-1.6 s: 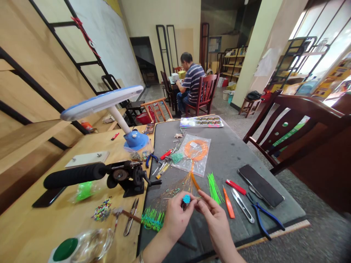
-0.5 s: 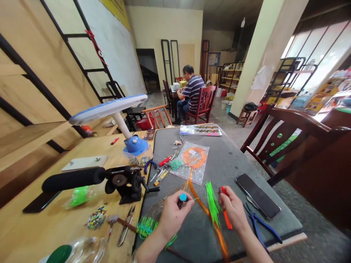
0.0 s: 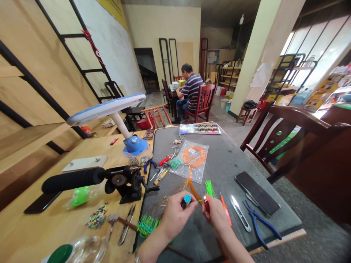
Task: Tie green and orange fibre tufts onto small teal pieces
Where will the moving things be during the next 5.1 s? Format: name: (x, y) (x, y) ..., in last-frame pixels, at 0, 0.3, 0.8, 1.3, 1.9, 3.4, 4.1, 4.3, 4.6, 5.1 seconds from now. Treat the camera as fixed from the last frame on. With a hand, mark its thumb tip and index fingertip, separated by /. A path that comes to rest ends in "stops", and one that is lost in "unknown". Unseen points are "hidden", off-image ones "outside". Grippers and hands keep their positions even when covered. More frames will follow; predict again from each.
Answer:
small teal-topped piece: (187, 199) (188, 199) (188, 199) (184, 197) (185, 199) (184, 199) (182, 197) (182, 197) (183, 199) (180, 196)
red lighter: (207, 205) (207, 206) (209, 205) (230, 188) (237, 192) stops
left hand: (197, 202)/(197, 206) (197, 202)/(197, 206) (198, 201)/(198, 205) (197, 201)/(196, 204) (198, 202)/(196, 205) (189, 200)/(189, 207) (190, 197)/(186, 204) (190, 197)/(186, 204) (192, 199)/(188, 205) (188, 194)/(189, 197)
right hand: (205, 193)/(204, 211) (205, 192)/(204, 213) (208, 190)/(205, 209) (225, 185)/(228, 186) (198, 195)/(196, 198) (189, 195)/(191, 202) (191, 201)/(194, 199) (191, 200)/(193, 198) (192, 199)/(194, 197) (189, 201)/(189, 202)

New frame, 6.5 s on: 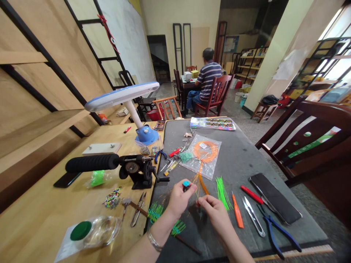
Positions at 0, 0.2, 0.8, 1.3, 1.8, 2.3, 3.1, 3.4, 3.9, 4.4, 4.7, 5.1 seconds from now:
small teal-topped piece: (186, 184) (184, 181) (185, 184) (179, 184) (184, 188) (181, 185) (182, 194) (182, 195) (183, 195) stops
single green fibre strand: (199, 203) (199, 204) (195, 195) (202, 214) (203, 215) (203, 218) (194, 199) (194, 199) (195, 199) (198, 196) hidden hidden
left hand: (197, 185)/(193, 191) (194, 181)/(192, 186) (196, 185)/(195, 190) (183, 186)/(185, 188) (182, 189)/(187, 190) (181, 186)/(184, 189) (190, 191)/(191, 194) (190, 192)/(192, 195) (193, 192)/(193, 197) (197, 194)/(195, 195) (199, 196)/(199, 197) (195, 198)/(197, 198)
right hand: (198, 197)/(198, 207) (198, 197)/(197, 207) (197, 198)/(194, 193) (199, 196)/(202, 204) (201, 196)/(204, 205) (201, 198)/(203, 206) (196, 201)/(194, 207) (196, 200)/(195, 206) (196, 198)/(196, 205) (198, 198)/(197, 204) (202, 196)/(199, 196) (209, 192)/(210, 198)

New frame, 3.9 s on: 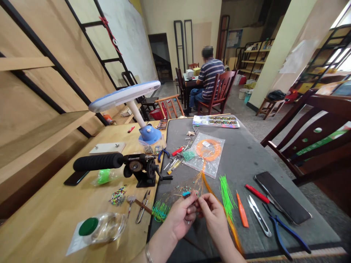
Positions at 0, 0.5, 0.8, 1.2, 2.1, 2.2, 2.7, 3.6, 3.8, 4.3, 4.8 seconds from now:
small teal-topped piece: (186, 194) (187, 192) (189, 193) (189, 193) (197, 198) (197, 198) (198, 198) (198, 198) (199, 199) (196, 196) (185, 184)
single green fibre strand: (198, 197) (201, 195) hidden hidden (209, 204) stops
left hand: (197, 191)/(196, 195) (200, 193)/(199, 193) (202, 194)/(202, 196) (198, 197)/(200, 196) (209, 203)/(208, 203) (208, 202)/(208, 202) (209, 203)/(209, 203) (208, 204)/(209, 203) (207, 201)/(210, 203) (206, 199)/(207, 201) (194, 185)/(194, 189)
right hand: (199, 197)/(199, 203) (201, 196)/(201, 203) (205, 195)/(202, 195) (213, 191)/(213, 197) (212, 202)/(214, 209) (212, 203)/(214, 209) (212, 204)/(214, 209) (209, 202)/(211, 208) (210, 201)/(212, 207) (210, 202)/(213, 207) (212, 203)/(215, 208)

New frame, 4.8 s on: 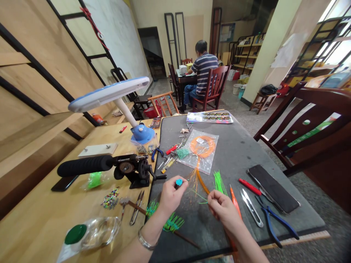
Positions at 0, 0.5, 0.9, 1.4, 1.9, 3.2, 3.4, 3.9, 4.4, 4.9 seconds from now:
small teal-topped piece: (179, 183) (197, 201) (186, 191) (189, 196) (188, 195) (190, 195) (189, 194) (185, 191) (186, 193) (190, 196)
orange needle tool: (235, 202) (235, 202) (235, 202) (235, 202) (235, 202) (235, 202) (235, 201) (220, 195) (203, 205) (206, 206)
left hand: (188, 182)/(188, 186) (200, 202)/(209, 197) (201, 196)/(199, 193) (199, 200)/(200, 201) (198, 195)/(199, 199) (201, 197)/(199, 202) (199, 196)/(198, 201) (196, 191)/(195, 197) (196, 193)/(196, 198) (199, 196)/(199, 200)
right hand: (206, 200)/(209, 204) (205, 194)/(209, 201) (202, 197)/(200, 191) (202, 200)/(202, 206) (204, 197)/(204, 203) (209, 197)/(208, 202) (231, 192)/(235, 198) (221, 194)/(223, 199) (201, 202)/(199, 196) (205, 204)/(200, 198)

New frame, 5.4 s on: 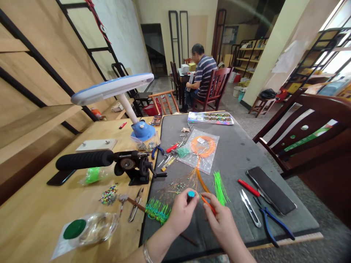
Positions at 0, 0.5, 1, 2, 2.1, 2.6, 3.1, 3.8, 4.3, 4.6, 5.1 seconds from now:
small teal-topped piece: (191, 195) (193, 194) (189, 193) (192, 196) (194, 197) (208, 216) (203, 208) (198, 202) stops
orange needle tool: (209, 205) (209, 205) (207, 205) (214, 207) (220, 211) (233, 230) (233, 227) (239, 205) stops
large blue-handled pliers: (269, 216) (269, 216) (269, 216) (269, 216) (269, 216) (269, 216) (269, 216) (268, 215) (281, 222) (234, 228) (231, 228)
left hand: (200, 195)/(199, 200) (197, 195)/(199, 199) (198, 193)/(198, 198) (204, 199)/(203, 202) (204, 201)/(204, 201) (217, 221)/(222, 221) (216, 215)/(217, 217) (213, 208)/(211, 212) (214, 203)/(211, 207) (214, 204)/(213, 210) (214, 206)/(212, 210)
right hand: (205, 203)/(200, 196) (208, 207)/(200, 201) (203, 203)/(201, 204) (209, 206)/(207, 210) (213, 208)/(210, 211) (224, 227)/(223, 234) (225, 225)/(221, 231) (261, 215)/(264, 207) (277, 228)/(274, 216) (230, 234)/(229, 220) (225, 232)/(221, 224)

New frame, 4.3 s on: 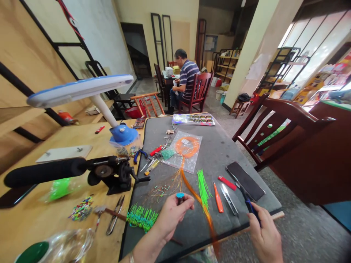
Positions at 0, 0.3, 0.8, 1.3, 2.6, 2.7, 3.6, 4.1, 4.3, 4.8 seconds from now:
small teal-topped piece: (180, 197) (180, 198) (181, 198) (188, 205) (185, 201) (184, 201) (183, 201) (184, 200) (182, 199) (179, 198)
red lighter: (228, 183) (228, 183) (228, 183) (228, 183) (228, 183) (228, 183) (228, 183) (228, 183) (228, 183) (221, 177)
large blue-handled pliers: (250, 206) (211, 218) (207, 218) (210, 212) (241, 200) stops
silver thread snips: (229, 200) (229, 200) (229, 200) (229, 200) (224, 191) (225, 192) (197, 208) (217, 197) (224, 199) (228, 207)
left hand: (195, 199)/(194, 203) (195, 200)/(194, 206) (195, 202)/(194, 205) (200, 210)/(200, 214) (197, 204)/(195, 209) (196, 203)/(195, 208) (195, 204)/(193, 206) (197, 203)/(194, 209) (195, 203)/(193, 208) (193, 200)/(191, 206)
right hand: (249, 212)/(247, 203) (211, 226)/(209, 212) (206, 225)/(203, 218) (211, 215)/(206, 219) (227, 197)/(227, 200) (229, 195)/(229, 199) (197, 209)/(195, 214) (209, 202)/(208, 209) (220, 200)/(222, 200) (225, 178)/(221, 179)

